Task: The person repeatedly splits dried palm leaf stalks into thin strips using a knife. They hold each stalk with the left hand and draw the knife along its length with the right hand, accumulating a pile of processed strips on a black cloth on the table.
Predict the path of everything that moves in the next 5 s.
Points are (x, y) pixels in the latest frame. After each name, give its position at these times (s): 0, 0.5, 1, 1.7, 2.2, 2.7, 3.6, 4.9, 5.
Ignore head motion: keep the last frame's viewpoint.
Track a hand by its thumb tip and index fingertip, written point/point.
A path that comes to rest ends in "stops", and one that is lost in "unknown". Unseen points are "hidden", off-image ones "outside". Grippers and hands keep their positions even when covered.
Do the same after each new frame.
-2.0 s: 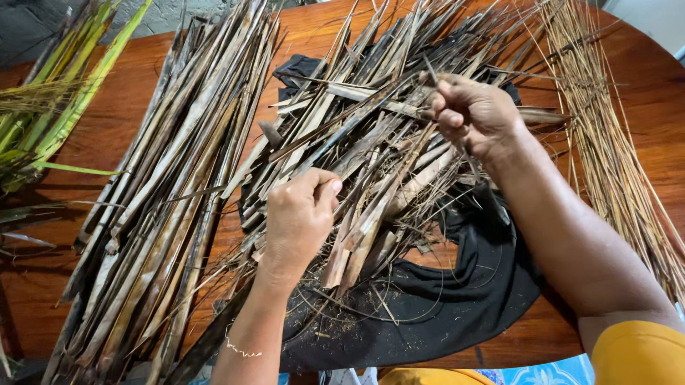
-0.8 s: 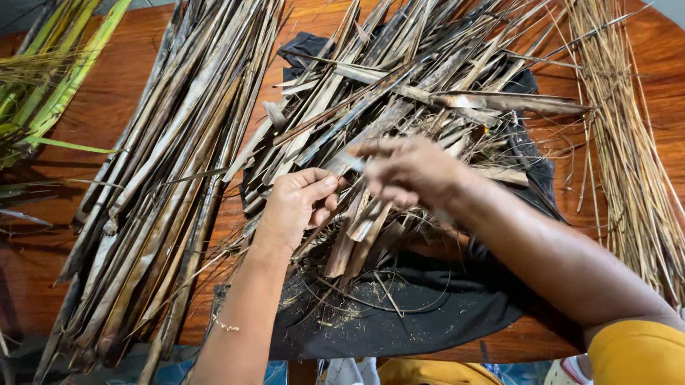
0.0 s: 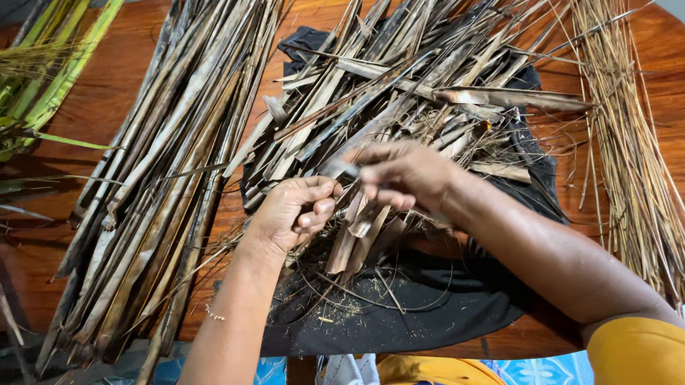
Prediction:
black-handled knife: (415, 207) (442, 169) (426, 183) (462, 159) (521, 125) (429, 184) (463, 165) (471, 153) (488, 140)
thin palm leaf rib: (355, 180) (375, 143) (369, 139) (384, 136) (380, 102) (364, 136) (388, 127) (384, 124) (392, 115)
left hand: (333, 185)/(337, 190) (348, 177)/(345, 166) (354, 155)/(356, 158) (352, 172)/(355, 175) (242, 139)/(252, 139) (335, 139)/(343, 144) (359, 157)/(364, 153) (344, 158)/(349, 164) (340, 156)/(344, 163)
right hand: (364, 177)/(352, 169) (408, 110)/(406, 102) (389, 133)/(379, 122) (430, 97)/(434, 94) (537, 54)/(529, 46) (382, 140)/(376, 133) (426, 99)/(417, 85) (442, 88)/(426, 66) (475, 66)/(465, 45)

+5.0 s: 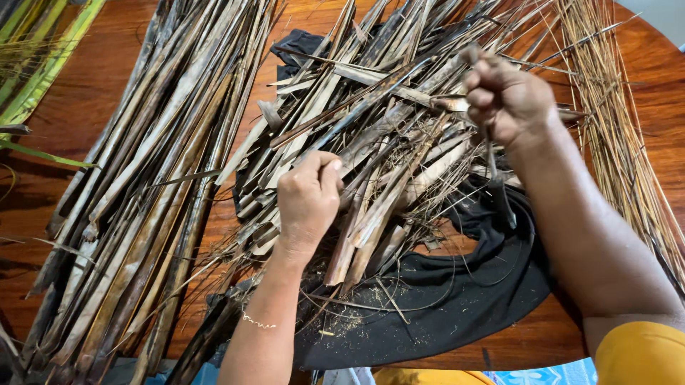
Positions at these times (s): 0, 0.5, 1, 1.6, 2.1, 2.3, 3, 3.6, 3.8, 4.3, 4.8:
black-handled knife: (489, 148) (445, 200) (435, 205) (488, 146) (454, 177) (439, 194) (484, 148) (458, 176) (443, 168) (438, 195) (440, 185)
thin palm leaf rib: (394, 122) (378, 160) (362, 155) (402, 118) (380, 136) (374, 147) (477, 76) hidden hidden hidden hidden
dried palm leaf stalk: hidden hidden hidden hidden hidden hidden hidden (119, 65) (135, 14) (358, 58) (399, 93)
left hand: (341, 164)/(345, 171) (358, 177)/(361, 178) (343, 167)/(343, 168) (338, 163)/(338, 167) (343, 165)/(343, 172) (353, 171)/(355, 170) (386, 211)/(375, 169) (84, 63)/(105, 12) (117, 3)/outside (325, 132)/(331, 136) (343, 168)/(344, 165)
right hand: (477, 74)/(467, 53) (386, 147)/(375, 133) (381, 162)/(367, 156) (478, 69)/(468, 60) (417, 121)/(406, 100) (393, 138)/(380, 127) (474, 67)/(467, 66) (416, 127)/(406, 114) (430, 117)/(404, 102) (398, 141)/(381, 122) (401, 138)/(388, 109)

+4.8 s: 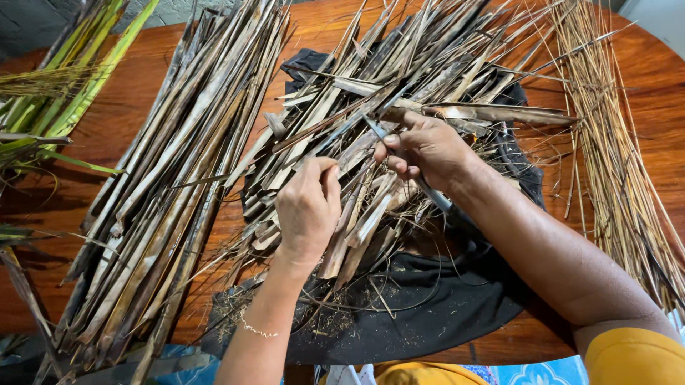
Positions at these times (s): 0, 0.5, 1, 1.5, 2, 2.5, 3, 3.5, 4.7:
black-handled knife: (426, 186) (416, 200) (459, 168) (500, 145) (429, 189) (411, 204) (468, 169) (489, 146) (413, 207)
dried palm leaf stalk: (385, 102) (378, 107) (396, 131) (367, 131) (358, 143) (360, 152) (389, 140) (371, 113) (359, 157)
left hand: (335, 170)/(336, 168) (348, 157)/(353, 155) (337, 180)/(347, 178) (232, 182)/(234, 175) (330, 150)/(340, 146) (352, 163)/(356, 161) (347, 182)/(355, 176) (276, 157)/(280, 145) (345, 165)/(342, 166)
right hand: (388, 142)/(378, 116) (373, 161)/(360, 137) (438, 115)/(438, 95) (498, 88)/(492, 68) (381, 142)/(368, 126) (365, 161)/(356, 148) (440, 104)/(432, 96) (476, 81)/(470, 74) (365, 163)/(353, 152)

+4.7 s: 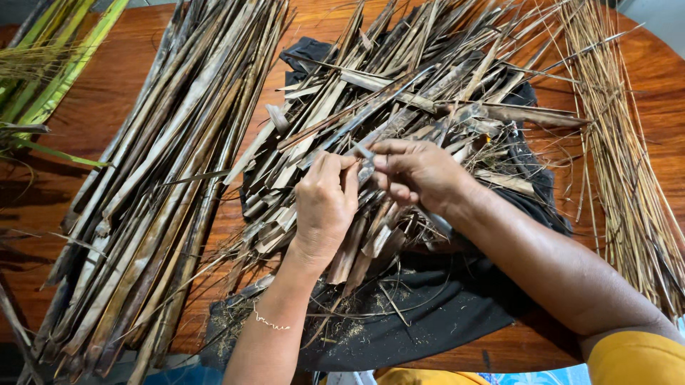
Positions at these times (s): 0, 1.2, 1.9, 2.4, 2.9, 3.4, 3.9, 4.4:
black-handled knife: (426, 210) (477, 162) (471, 167) (426, 211) (469, 176) (435, 205) (427, 212) (448, 188)
dried palm leaf stalk: (370, 156) (398, 132) (396, 134) (370, 162) (387, 135) (373, 159) (363, 161) (381, 138)
left hand: (355, 164)/(352, 165) (356, 168)/(353, 170) (357, 170)/(352, 173) (358, 167)/(353, 171) (341, 165)/(336, 168) (355, 170)/(350, 174) (348, 165)/(343, 172) (357, 168)/(349, 158)
right hand: (377, 162)/(364, 151) (450, 96)/(436, 88) (442, 96)/(439, 94) (379, 166)/(367, 153) (437, 107)/(423, 98) (382, 149)/(376, 146) (375, 165)/(363, 160) (414, 120)/(410, 113)

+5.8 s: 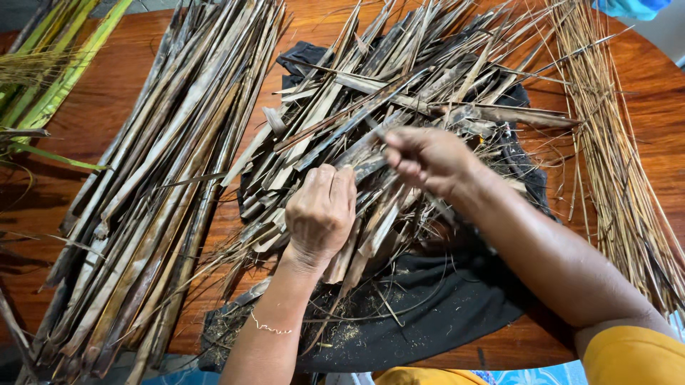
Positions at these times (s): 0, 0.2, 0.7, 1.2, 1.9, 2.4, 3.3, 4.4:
black-handled knife: (432, 195) (465, 172) (474, 158) (498, 150) (428, 207) (461, 176) (470, 166) (440, 196)
dried palm leaf stalk: (370, 152) (391, 137) (406, 137) (407, 121) (363, 144) (389, 135) (376, 123) (375, 155)
left hand: (350, 170)/(347, 172) (353, 173)/(351, 177) (361, 178)/(356, 189) (337, 164)/(336, 168) (346, 149)/(344, 149) (359, 159)/(354, 160) (324, 154)/(321, 152) (351, 168)/(352, 170)
right hand: (390, 139)/(386, 142) (433, 98)/(441, 107) (455, 83)/(452, 88) (493, 70)/(473, 69) (379, 159)/(367, 145) (414, 127)/(426, 116) (433, 110)/(423, 90) (397, 143)/(398, 139)

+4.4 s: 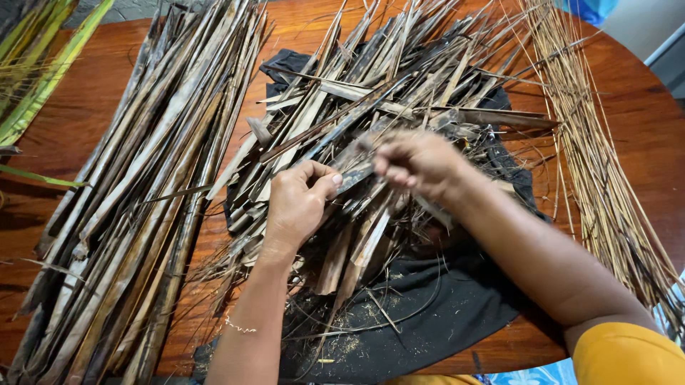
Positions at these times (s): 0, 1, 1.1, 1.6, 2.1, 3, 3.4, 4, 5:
black-handled knife: (426, 203) (432, 200) (455, 181) (430, 205) (445, 179) (433, 185) (425, 203) (416, 219) (411, 206)
dried palm leaf stalk: (360, 165) (358, 164) (370, 149) (354, 157) (368, 147) (366, 145) (356, 160) (347, 170) (350, 162)
left hand: (337, 178)/(337, 180) (330, 185)/(332, 188) (323, 185)/(325, 188) (319, 175)/(323, 176) (326, 179)/(331, 181) (335, 178)/(340, 174) (330, 177)/(337, 178) (325, 180)/(334, 178) (333, 178)/(335, 178)
right hand: (381, 152)/(382, 148) (387, 146)/(380, 140) (417, 116)/(419, 112) (382, 146)/(365, 141) (413, 111)/(407, 106) (403, 124)/(401, 115) (374, 148)/(377, 141) (360, 175)/(347, 159) (372, 159)/(365, 153)

